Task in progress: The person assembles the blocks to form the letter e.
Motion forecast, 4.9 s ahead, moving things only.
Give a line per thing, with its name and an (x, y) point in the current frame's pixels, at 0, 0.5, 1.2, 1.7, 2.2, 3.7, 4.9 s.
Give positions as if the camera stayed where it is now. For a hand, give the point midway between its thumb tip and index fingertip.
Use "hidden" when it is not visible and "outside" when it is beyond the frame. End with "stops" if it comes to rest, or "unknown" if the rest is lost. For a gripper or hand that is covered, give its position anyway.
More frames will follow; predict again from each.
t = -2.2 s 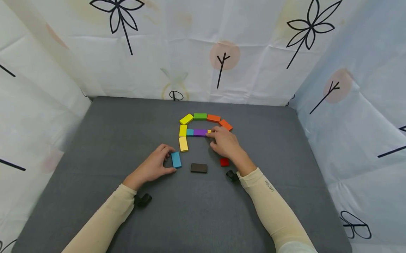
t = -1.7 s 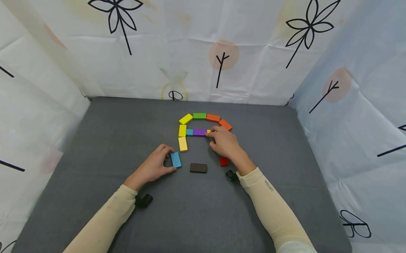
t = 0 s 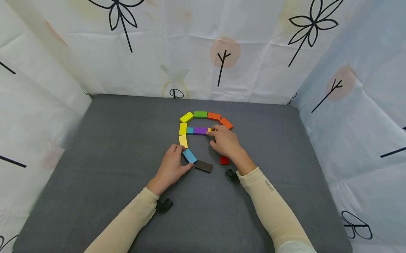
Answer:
left hand: (188, 159) (188, 158) (188, 159) (188, 159) (180, 156) (184, 169) (185, 170)
right hand: (208, 137) (208, 137) (208, 137) (208, 137) (207, 137) (200, 166) (201, 163)

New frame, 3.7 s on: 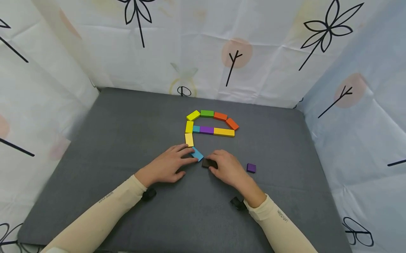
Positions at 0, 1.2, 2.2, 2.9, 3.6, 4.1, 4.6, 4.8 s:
left hand: (191, 167) (191, 168) (194, 168) (203, 175) (207, 175) stops
right hand: (206, 165) (208, 162) (210, 159) (227, 160) (224, 160) (220, 162) stops

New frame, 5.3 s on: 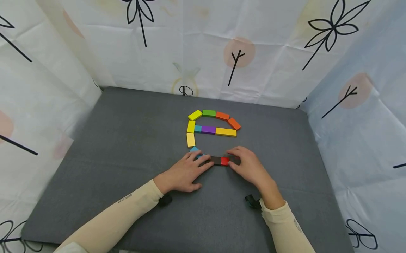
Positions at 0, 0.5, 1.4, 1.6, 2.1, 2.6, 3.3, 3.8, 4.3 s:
small purple cube block: (253, 168) (253, 168) (252, 168) (252, 168) (247, 163) (239, 162) (233, 162) stops
right hand: (227, 159) (253, 154) (252, 169) (252, 169) (246, 164) (238, 163) (231, 164) stops

